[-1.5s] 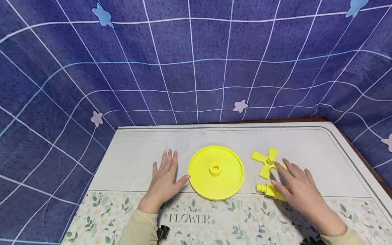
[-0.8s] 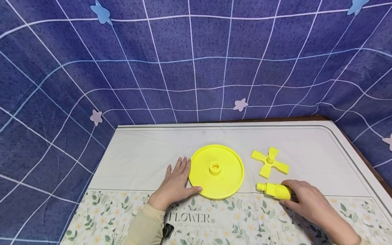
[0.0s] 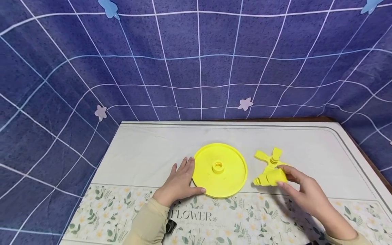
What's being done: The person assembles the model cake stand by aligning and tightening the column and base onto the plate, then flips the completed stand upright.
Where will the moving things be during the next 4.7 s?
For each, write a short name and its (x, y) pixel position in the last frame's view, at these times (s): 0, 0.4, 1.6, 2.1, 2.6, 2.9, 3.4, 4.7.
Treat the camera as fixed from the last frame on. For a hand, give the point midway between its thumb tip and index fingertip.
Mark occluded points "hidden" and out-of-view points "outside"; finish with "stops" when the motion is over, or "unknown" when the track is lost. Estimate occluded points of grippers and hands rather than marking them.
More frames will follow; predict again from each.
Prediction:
yellow threaded column: (270, 178) (247, 161) (218, 162) stops
right hand: (272, 173) (247, 157) (212, 155) (215, 155) (214, 154) (213, 155) stops

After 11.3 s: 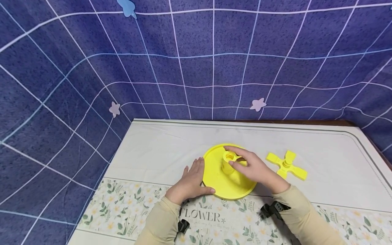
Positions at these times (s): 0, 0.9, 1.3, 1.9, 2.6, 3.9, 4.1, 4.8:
yellow cross-shaped base: (287, 165) (287, 165) (287, 165) (287, 165) (287, 165) (267, 154) (257, 152) (230, 148)
right hand: (223, 155) (223, 156) (223, 156) (226, 156) (294, 171) (271, 145) (258, 145) (222, 154)

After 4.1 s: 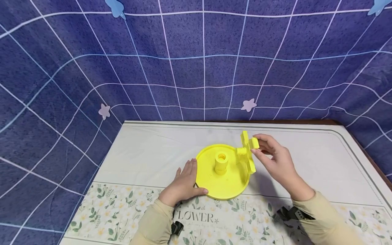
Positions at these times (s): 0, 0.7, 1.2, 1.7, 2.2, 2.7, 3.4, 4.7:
yellow cross-shaped base: (247, 152) (221, 148) (222, 152) stops
right hand: (249, 144) (214, 155) (207, 163) (207, 159) (229, 142) (236, 153) (227, 168) (236, 153)

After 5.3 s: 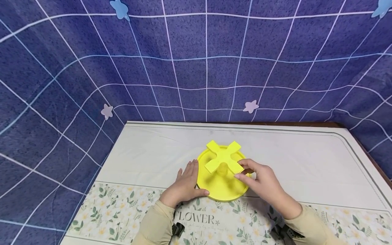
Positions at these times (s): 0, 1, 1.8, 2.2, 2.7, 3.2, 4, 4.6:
right hand: (232, 170) (239, 149) (235, 148) (238, 156) (235, 167) (226, 171) (240, 154) (233, 146)

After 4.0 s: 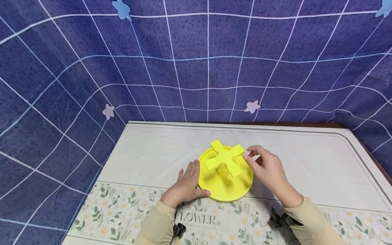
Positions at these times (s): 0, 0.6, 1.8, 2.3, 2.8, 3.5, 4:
right hand: (241, 155) (235, 146) (234, 171) (228, 174) (242, 161) (239, 150) (242, 159)

